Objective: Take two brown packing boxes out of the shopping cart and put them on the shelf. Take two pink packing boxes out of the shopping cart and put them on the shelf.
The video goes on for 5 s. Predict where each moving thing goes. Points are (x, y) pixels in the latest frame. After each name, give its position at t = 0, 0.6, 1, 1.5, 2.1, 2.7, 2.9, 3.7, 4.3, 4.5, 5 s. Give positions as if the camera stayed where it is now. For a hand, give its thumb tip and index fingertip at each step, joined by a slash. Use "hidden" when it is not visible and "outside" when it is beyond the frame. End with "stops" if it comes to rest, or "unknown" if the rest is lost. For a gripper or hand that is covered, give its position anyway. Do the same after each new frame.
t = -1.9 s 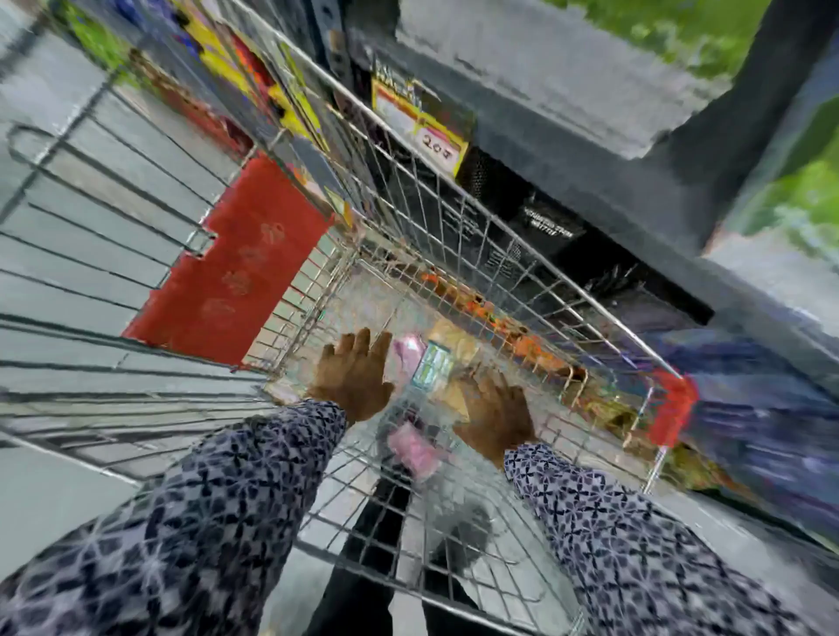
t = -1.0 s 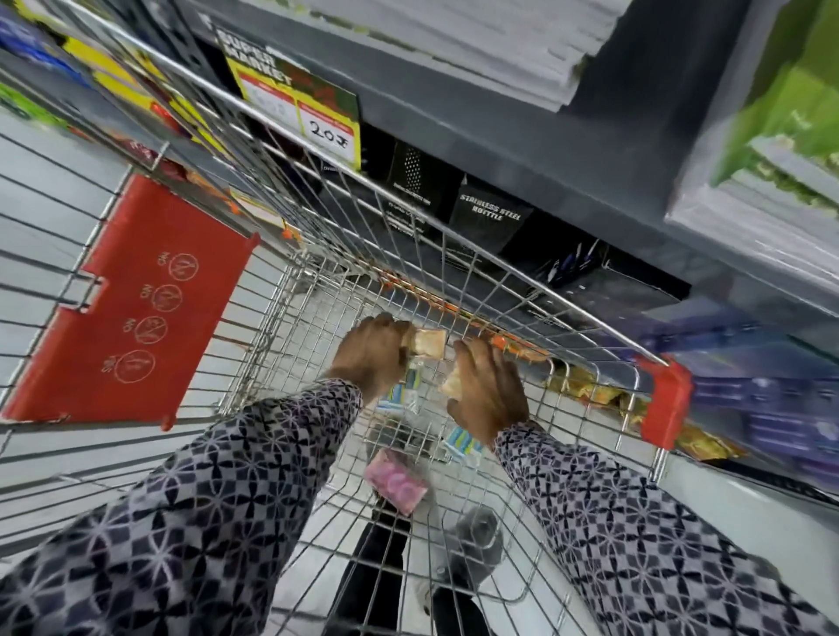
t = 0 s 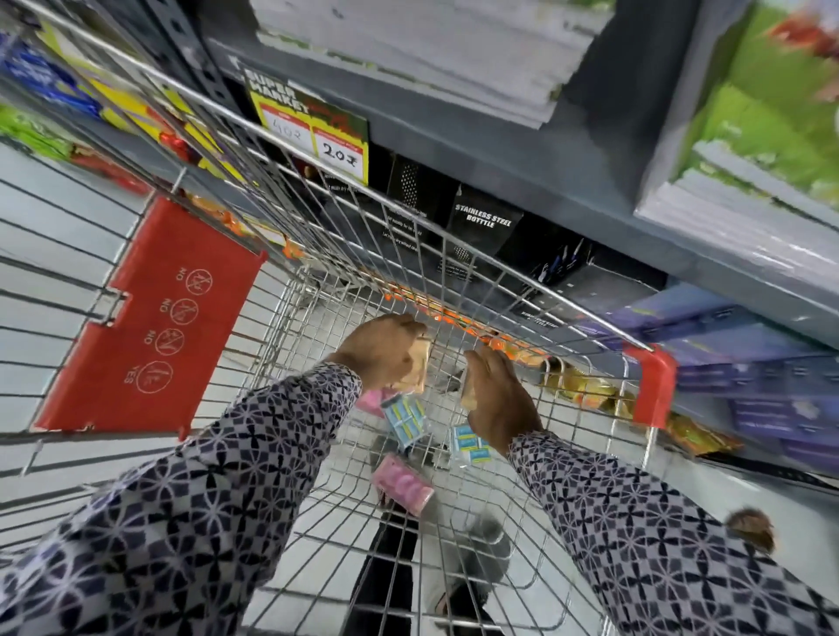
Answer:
brown packing box: (414, 366) (415, 363) (421, 372) (414, 347) hidden hidden hidden hidden hidden hidden hidden
pink packing box: (371, 400) (371, 400) (371, 400) (371, 400) (371, 400) (371, 400) (371, 400) (371, 400) (371, 400) (372, 403) (362, 372)
pink packing box: (402, 484) (402, 484) (402, 484) (402, 484) (402, 484) (402, 484) (402, 484) (402, 484) (402, 484) (384, 473) (418, 406)
left hand: (406, 360)/(424, 329) (421, 390)/(415, 336) (426, 394)/(412, 351) (422, 387)/(421, 307) unknown

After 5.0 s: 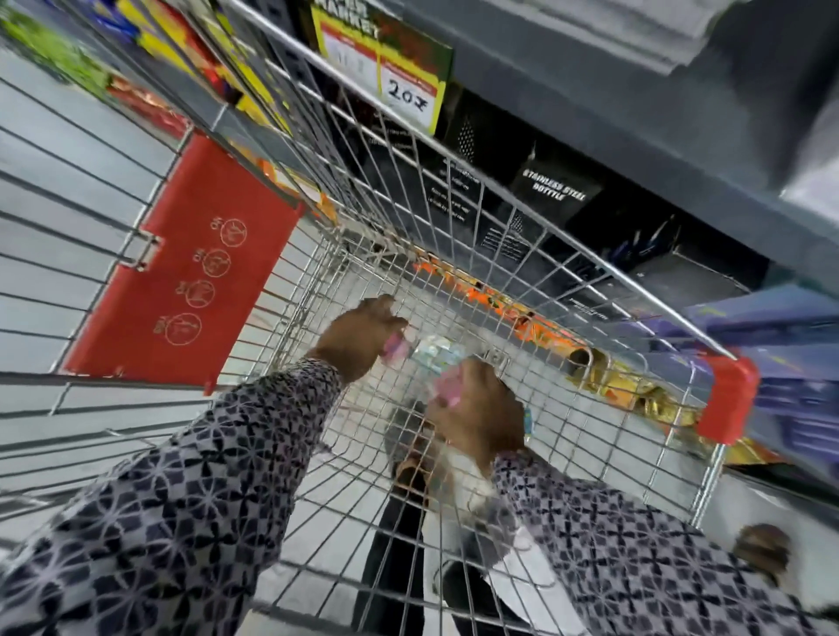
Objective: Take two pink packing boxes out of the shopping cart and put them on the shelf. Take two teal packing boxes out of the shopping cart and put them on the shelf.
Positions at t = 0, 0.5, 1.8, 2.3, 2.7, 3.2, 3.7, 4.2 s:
pink packing box: (448, 387) (468, 377) hidden hidden hidden hidden hidden hidden
teal packing box: (526, 420) (526, 420) (526, 420) (526, 420) (526, 420) (526, 420) (526, 420) (496, 432)
left hand: (387, 339)/(402, 325) (414, 378)/(394, 310) unknown
right hand: (434, 389)/(466, 369) (476, 392)/(464, 343) unknown

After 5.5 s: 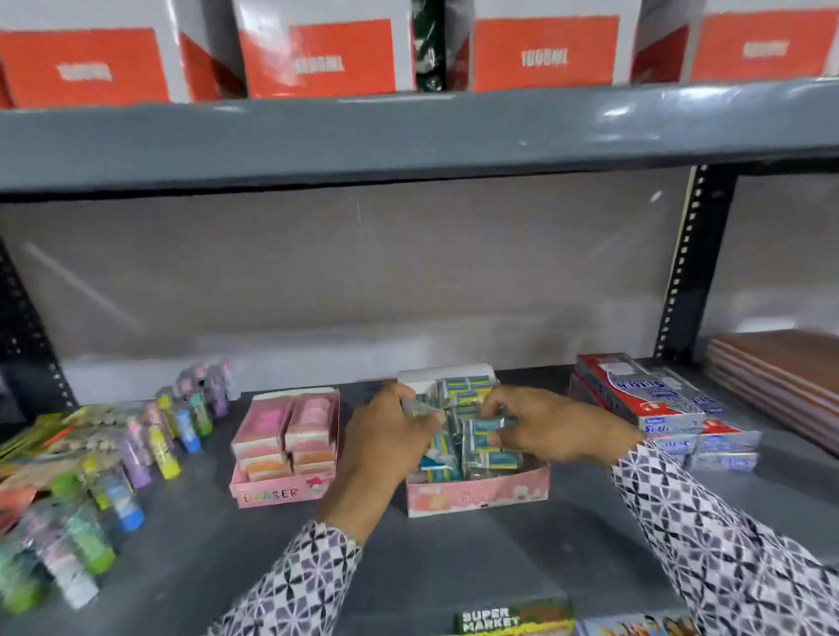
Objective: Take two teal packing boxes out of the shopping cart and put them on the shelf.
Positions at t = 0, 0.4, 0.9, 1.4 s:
teal packing box: (430, 433) (451, 436) (453, 449) (449, 441)
left hand: (444, 413)/(420, 399) (465, 453)/(443, 424) (443, 426)/(438, 435) (468, 421)/(441, 397)
right hand: (489, 440)/(482, 423) (491, 464)/(481, 457) (480, 415)/(485, 431) (462, 406)/(460, 383)

